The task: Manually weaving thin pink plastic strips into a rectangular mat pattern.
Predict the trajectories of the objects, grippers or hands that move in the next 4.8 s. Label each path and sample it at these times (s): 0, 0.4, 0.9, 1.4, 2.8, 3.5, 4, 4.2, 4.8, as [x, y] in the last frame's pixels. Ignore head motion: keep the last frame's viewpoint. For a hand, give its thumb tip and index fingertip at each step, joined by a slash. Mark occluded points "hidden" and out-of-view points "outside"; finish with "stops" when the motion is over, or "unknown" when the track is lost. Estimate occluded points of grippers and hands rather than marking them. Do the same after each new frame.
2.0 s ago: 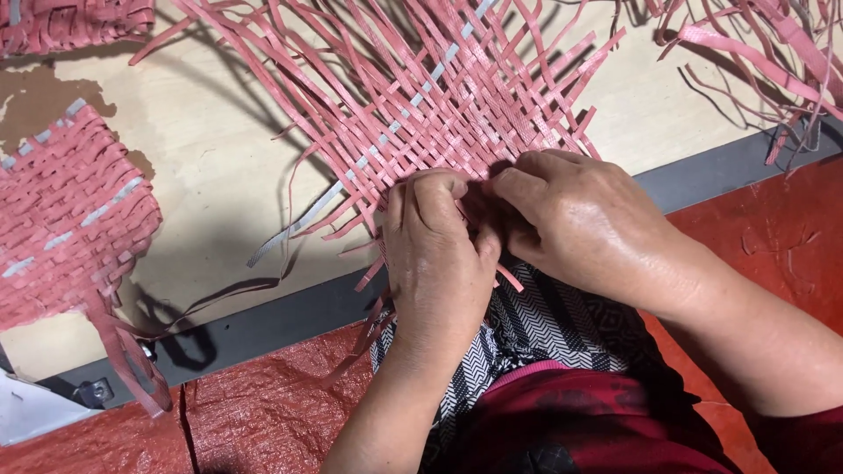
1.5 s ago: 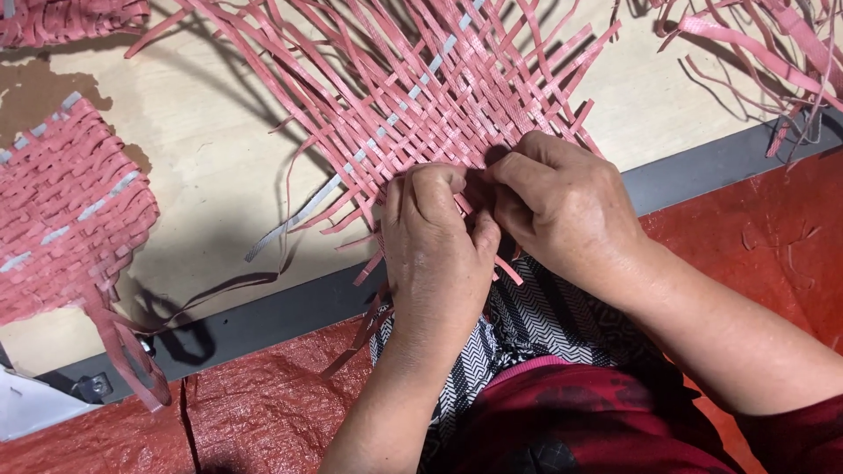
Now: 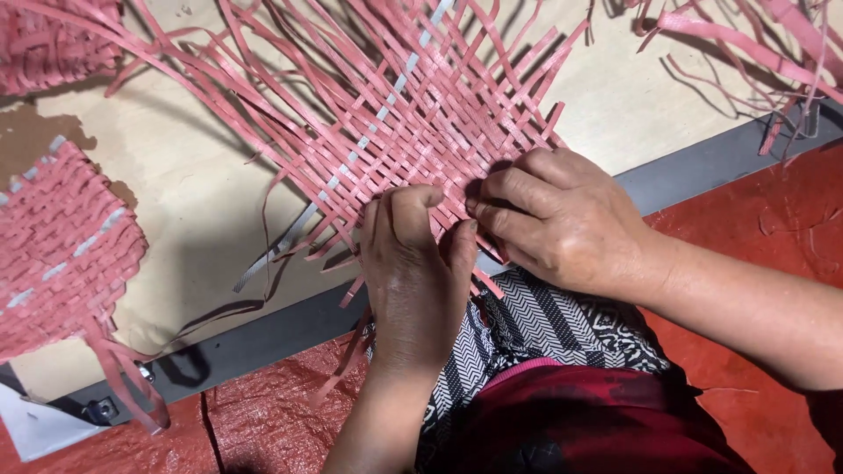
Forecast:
unfinished pink woven mat: [415, 142] [434, 140] [442, 138] [442, 139] [447, 141] [447, 143] [445, 145] [447, 143] [459, 144]
left hand: [464, 223]/[435, 201] [478, 220]/[463, 196] [478, 210]/[449, 196] [479, 210]/[454, 208] [476, 210]/[453, 215] [499, 215]/[455, 211] [508, 212]/[449, 208] [508, 213]/[455, 213] [509, 225]/[460, 215]
right hand: [482, 224]/[473, 210] outside [581, 252]/[566, 228] [537, 232]/[532, 217] [547, 274]/[521, 246] [548, 285]/[536, 235] [558, 257]/[542, 236] [549, 276]/[543, 234] [544, 214]/[535, 210]

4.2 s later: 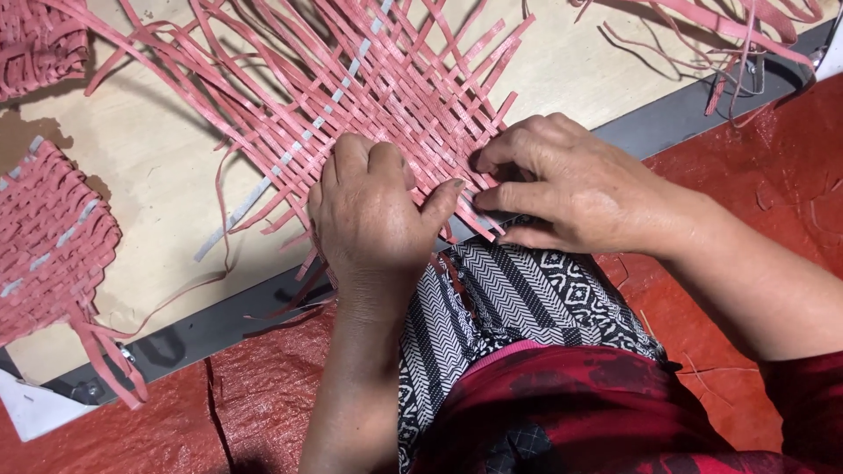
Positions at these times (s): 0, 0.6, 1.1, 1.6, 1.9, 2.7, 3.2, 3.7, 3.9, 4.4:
unfinished pink woven mat: [385, 118] [391, 117] [381, 117] [375, 114] [372, 115] stops
left hand: [453, 186]/[401, 187] [453, 196]/[405, 189] [454, 195]/[397, 182] [446, 203]/[395, 178] [449, 208]/[398, 180] [444, 221]/[400, 181] [445, 213]/[394, 177] [448, 224]/[398, 178] [443, 210]/[392, 173] [444, 217]/[395, 175]
right hand: [491, 242]/[482, 201] [466, 177]/[465, 176] [442, 183]/[455, 168] [427, 165]/[429, 155] [431, 159]/[428, 154] [454, 157]/[431, 151] [429, 150]/[415, 147] [463, 161]/[437, 149] [456, 155]/[427, 144] [429, 149]/[420, 152]

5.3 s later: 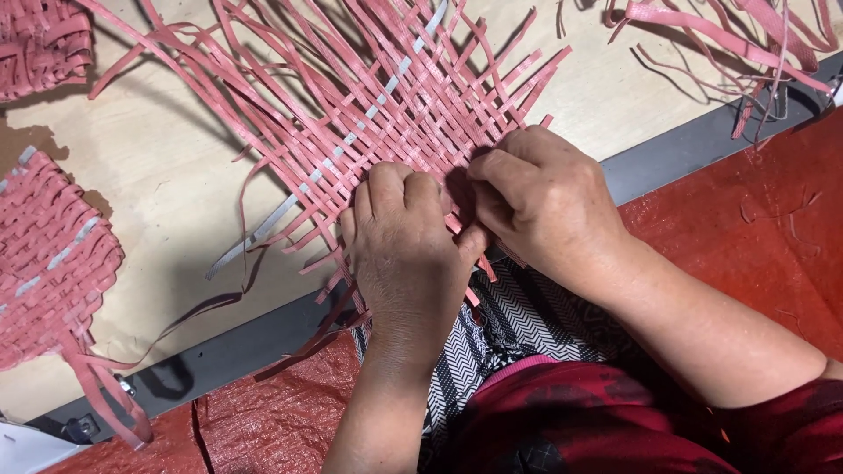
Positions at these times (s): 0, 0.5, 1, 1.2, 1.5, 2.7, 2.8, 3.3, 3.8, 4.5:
left hand: [474, 236]/[444, 207] [470, 220]/[437, 205] [470, 222]/[441, 206] [473, 222]/[438, 206] [471, 218]/[433, 201] [472, 237]/[430, 201] [477, 234]/[429, 199] [464, 237]/[430, 201] [480, 225]/[445, 210] [479, 222]/[446, 215]
right hand: [477, 182]/[474, 173] [487, 180]/[474, 175] [482, 172]/[470, 165] [487, 172]/[472, 166] [469, 171]/[458, 165] [488, 176]/[476, 164] [491, 178]/[470, 163] [462, 161]/[449, 154] [499, 209]/[498, 190] [507, 216]/[499, 209]

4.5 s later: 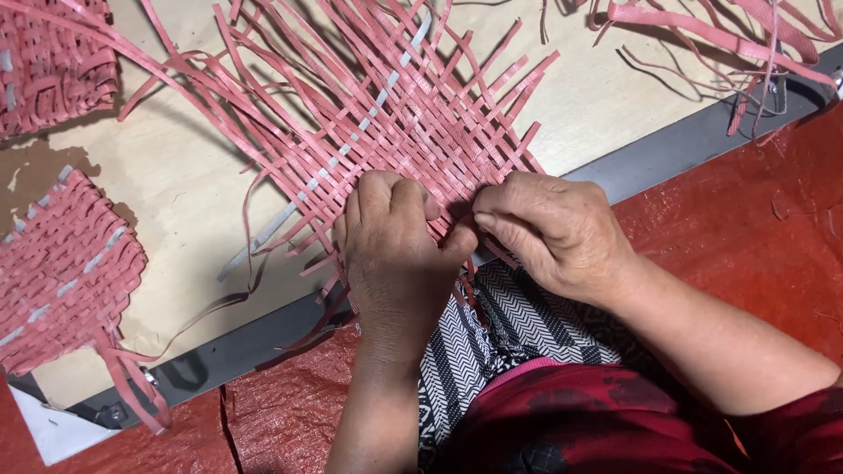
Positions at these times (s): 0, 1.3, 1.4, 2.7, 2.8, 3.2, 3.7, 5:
left hand: [460, 225]/[427, 219] [451, 213]/[427, 185] [450, 212]/[426, 182] [429, 209]/[414, 172] [426, 211]/[415, 170] [426, 207]/[411, 170] [429, 213]/[415, 171] [435, 214]/[439, 176]
right hand: [479, 219]/[473, 213] [482, 240]/[470, 238] [478, 234]/[473, 231] [453, 184]/[455, 184] [452, 180]/[457, 192] [463, 200]/[468, 191] [469, 191]/[460, 195] [506, 261]/[484, 213]

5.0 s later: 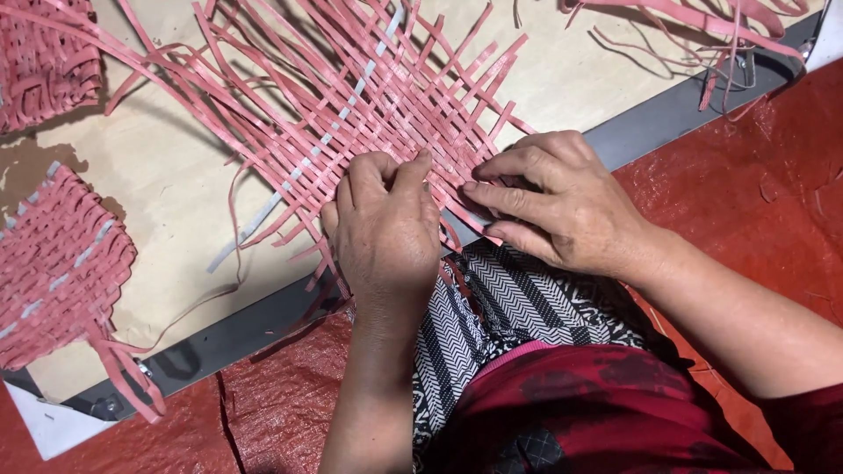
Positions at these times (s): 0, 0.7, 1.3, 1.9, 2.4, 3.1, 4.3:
left hand: [421, 194]/[424, 156] [434, 191]/[437, 168] [434, 206]/[439, 169] [436, 204]/[440, 172] [436, 204]/[438, 171] [433, 204]/[436, 181] [438, 202]/[425, 160]
right hand: [490, 234]/[467, 189] [502, 209]/[488, 172] [494, 236]/[489, 199] [487, 208]/[477, 196] [476, 200]/[483, 193] [484, 187]/[486, 188] [474, 184]/[478, 177]

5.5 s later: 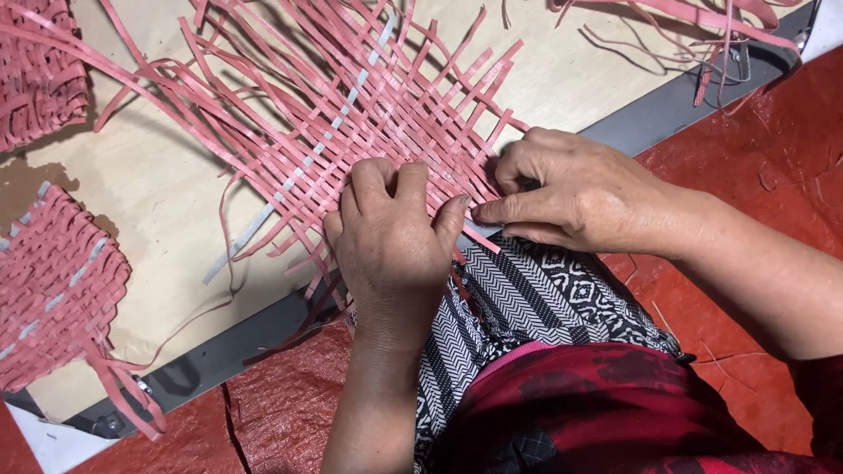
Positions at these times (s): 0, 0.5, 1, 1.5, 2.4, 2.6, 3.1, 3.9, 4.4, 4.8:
left hand: [463, 202]/[421, 188] [464, 205]/[420, 185] [462, 207]/[420, 188] [464, 208]/[423, 181] [463, 215]/[420, 185] [460, 224]/[420, 176] [460, 205]/[418, 173] [447, 204]/[416, 176] [458, 215]/[413, 176] [463, 217]/[412, 183]
right hand: [502, 236]/[477, 212] [498, 239]/[487, 203] [500, 230]/[495, 200] [493, 216]/[511, 211] [480, 225]/[483, 220] [468, 234]/[468, 213] [481, 223]/[476, 211] [444, 188]/[455, 173] [444, 173]/[440, 177] [447, 162]/[437, 158]

